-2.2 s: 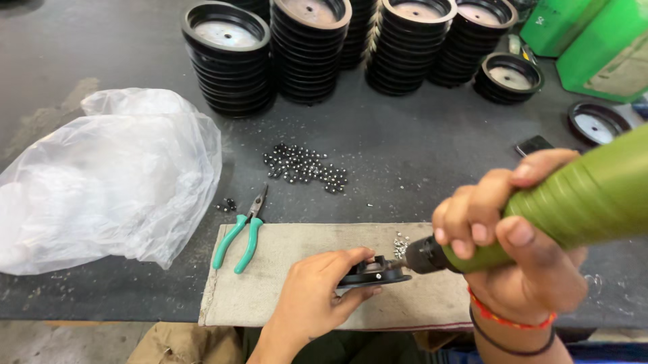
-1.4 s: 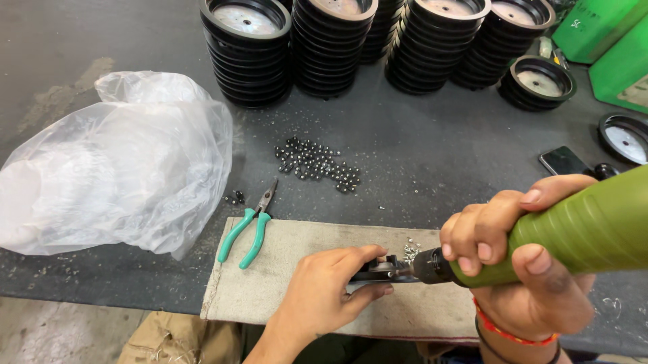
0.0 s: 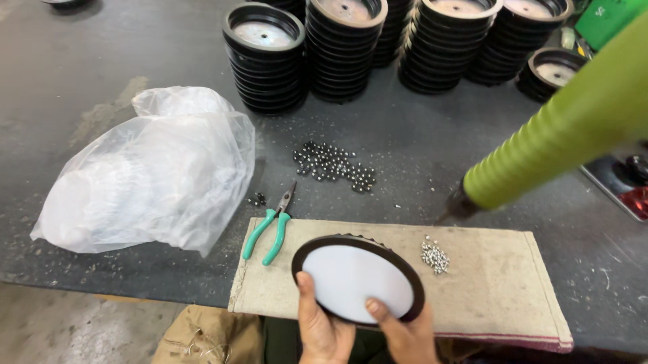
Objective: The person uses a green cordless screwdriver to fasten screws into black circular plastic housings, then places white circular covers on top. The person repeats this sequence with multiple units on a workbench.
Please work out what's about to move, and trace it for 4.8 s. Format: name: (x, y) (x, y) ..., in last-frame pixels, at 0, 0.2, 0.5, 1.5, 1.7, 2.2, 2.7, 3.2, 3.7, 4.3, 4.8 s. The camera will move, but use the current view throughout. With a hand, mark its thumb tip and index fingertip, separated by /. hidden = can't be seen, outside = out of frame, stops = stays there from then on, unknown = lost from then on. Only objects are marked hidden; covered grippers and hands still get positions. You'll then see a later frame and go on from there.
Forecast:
black circular plastic housing: (357, 278) (375, 282) (376, 302) (379, 295) (384, 297) (384, 300) (377, 294) (382, 288) (385, 292) (391, 292) (388, 280)
white circular cover: (356, 283) (373, 294) hidden hidden hidden hidden hidden hidden hidden hidden hidden
left hand: (297, 276)/(327, 256) (345, 292)/(334, 250) (373, 320)/(372, 274) (386, 317)/(372, 278) (389, 316)/(383, 278) (392, 330)/(381, 285) (385, 312)/(381, 277) (384, 304)/(385, 267) (385, 310)/(389, 269) (395, 306)/(394, 275) (397, 295)/(390, 260)
right hand: (367, 305)/(382, 266) (392, 308)/(395, 271) (380, 316)/(379, 276) (454, 253)/(454, 241) (450, 251)/(448, 231) (437, 287)/(438, 270) (410, 310)/(397, 302) (411, 298)/(399, 291) (439, 304)/(408, 293) (432, 297)/(411, 291) (420, 287)/(412, 279)

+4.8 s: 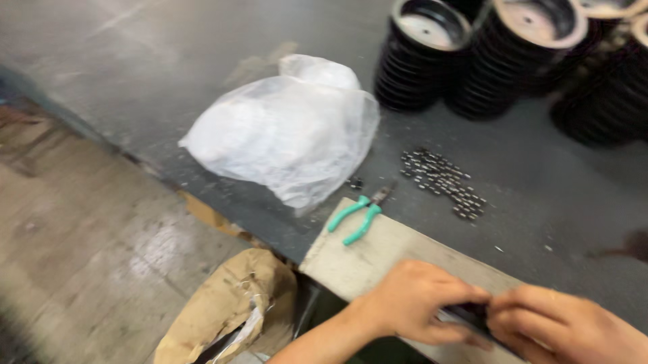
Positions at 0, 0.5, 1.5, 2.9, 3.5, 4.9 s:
green electric screwdriver: (633, 248) (633, 248) (633, 248) (633, 248) (633, 248) outside
small silver screw: (498, 249) (498, 249) (490, 248) hidden hidden (487, 320)
left hand: (472, 338)/(478, 299) (476, 345)/(487, 300) (470, 357)/(475, 311) (452, 337)/(470, 308) (454, 334)/(470, 302) (476, 341)/(480, 294)
right hand: (499, 343)/(493, 331) (508, 291)/(495, 282) (498, 259)/(493, 248) (492, 355)/(485, 331) (500, 347)/(487, 325) outside

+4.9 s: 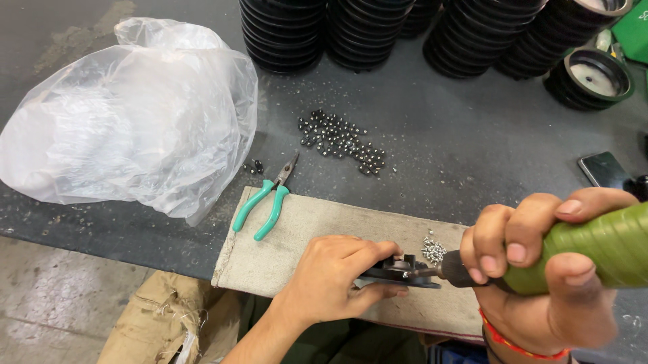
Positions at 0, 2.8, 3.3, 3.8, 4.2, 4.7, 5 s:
green electric screwdriver: (567, 253) hidden hidden hidden (558, 295) (550, 291) (560, 266)
black circular plastic housing: (393, 273) (381, 256) (357, 225) (394, 291) (398, 287) (396, 283) (399, 279)
white circular cover: hidden (384, 269) (356, 225) hidden hidden hidden hidden
small silver screw: (405, 274) (383, 255) (393, 276) (405, 300) (410, 294) (411, 286) (411, 283)
left hand: (400, 296)/(394, 252) (384, 275)/(375, 229) (338, 183)/(347, 180) (395, 312)/(392, 265) (405, 308)/(397, 263) (406, 302)/(398, 257) (407, 299)/(398, 253)

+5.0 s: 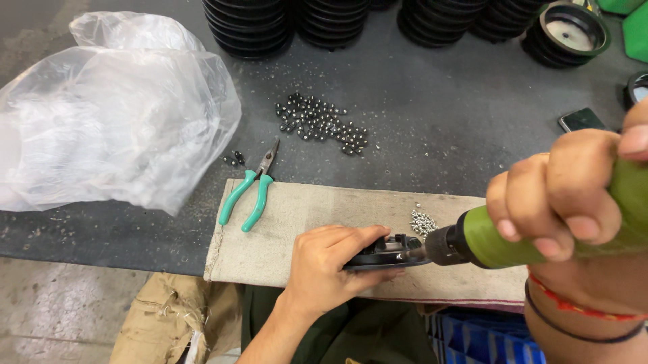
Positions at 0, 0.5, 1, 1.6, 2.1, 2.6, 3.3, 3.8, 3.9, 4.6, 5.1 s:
green electric screwdriver: (537, 222) (544, 216) (543, 195) (549, 211) (544, 263) (541, 261) (534, 259) (535, 260) (534, 261) (546, 194) (557, 196)
black circular plastic housing: (387, 254) (388, 255) (372, 225) (385, 258) (388, 261) (388, 260) (387, 256) (388, 255) (388, 255) (385, 232) (385, 270)
small silver screw: (399, 256) (401, 257) (397, 262) (393, 267) (397, 267) (398, 263) (398, 260) (398, 259) (398, 259) (396, 269) (395, 276)
left hand: (396, 272)/(384, 229) (397, 272)/(386, 231) (382, 245)/(369, 206) (394, 282)/(376, 238) (397, 284)/(380, 239) (396, 279)/(381, 236) (397, 276)/(382, 233) (397, 277)/(381, 233) (397, 277)/(382, 233) (400, 248)/(384, 209) (398, 292)/(382, 249)
right hand: (618, 205)/(624, 164) (581, 230)/(606, 163) (616, 164)/(532, 149) (615, 175)/(627, 178) (626, 247)/(632, 268) (627, 253)/(631, 270) (616, 248)/(621, 266) (618, 251)/(625, 272) (615, 253)/(626, 271) (596, 164)/(562, 136) outside/(644, 159)

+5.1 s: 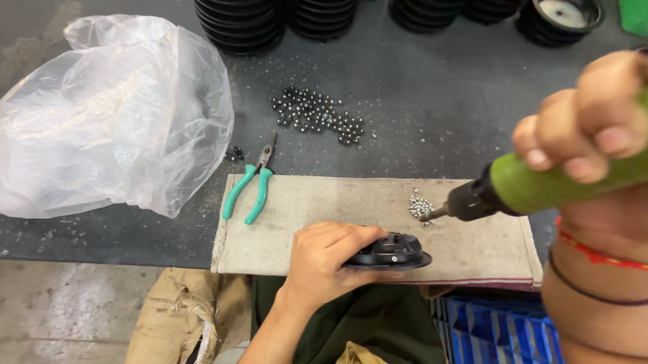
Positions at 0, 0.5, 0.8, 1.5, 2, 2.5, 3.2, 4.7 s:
green electric screwdriver: (552, 174) (559, 177) (556, 191) (551, 183) (556, 144) (432, 10) outside (530, 166)
black circular plastic housing: (385, 253) (383, 251) (386, 244) (386, 237) (390, 239) (350, 223) (317, 223) (349, 233)
white circular cover: hidden hidden hidden hidden hidden (355, 233) (316, 224) hidden
small silver screw: (394, 259) (390, 256) (395, 248) (397, 239) (399, 241) hidden hidden hidden
left hand: (398, 274)/(380, 233) (392, 271)/(375, 230) (397, 263)/(380, 223) (400, 256)/(382, 216) (402, 258)/(384, 217) (366, 224)/(354, 188) (271, 229)/(288, 208) (360, 247)/(335, 218)
right hand: (641, 118)/(625, 131) outside/(645, 152) outside/(630, 134) outside/(592, 151) outside/(570, 137) (508, 156)/(493, 92) (382, 227)/(382, 206) (457, 192)/(468, 173)

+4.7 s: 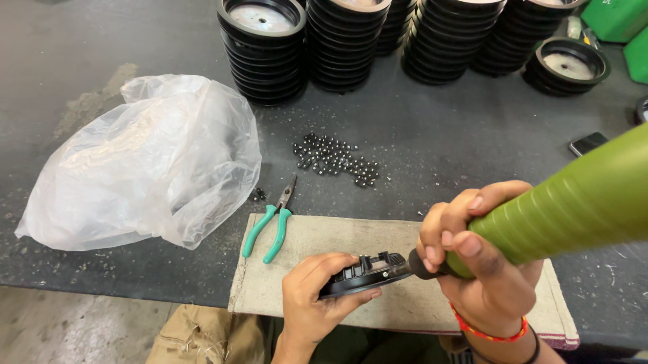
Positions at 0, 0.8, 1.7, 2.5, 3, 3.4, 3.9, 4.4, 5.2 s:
green electric screwdriver: (547, 212) (537, 217) (596, 97) stops
black circular plastic housing: (364, 276) (364, 272) (359, 266) (353, 275) (375, 290) (373, 290) (377, 295) (324, 279) (329, 279)
white circular cover: hidden hidden (373, 281) (485, 250) (485, 253) (486, 256) (485, 256) (453, 237) (434, 266)
left hand: (376, 291)/(351, 260) (375, 287)/(349, 258) (340, 251)/(331, 245) (341, 237)/(335, 222) (382, 255)/(387, 237) (391, 256)/(393, 241) (398, 266)/(396, 246) (320, 236)/(315, 221) (354, 338)/(357, 316)
right hand: (471, 239)/(481, 220) (461, 239)/(470, 215) (397, 296)/(415, 262) (513, 254)/(520, 244) (512, 258)/(518, 246) (517, 261)/(520, 248) (516, 262)/(519, 247) (479, 240)/(482, 227) (461, 266)/(467, 240)

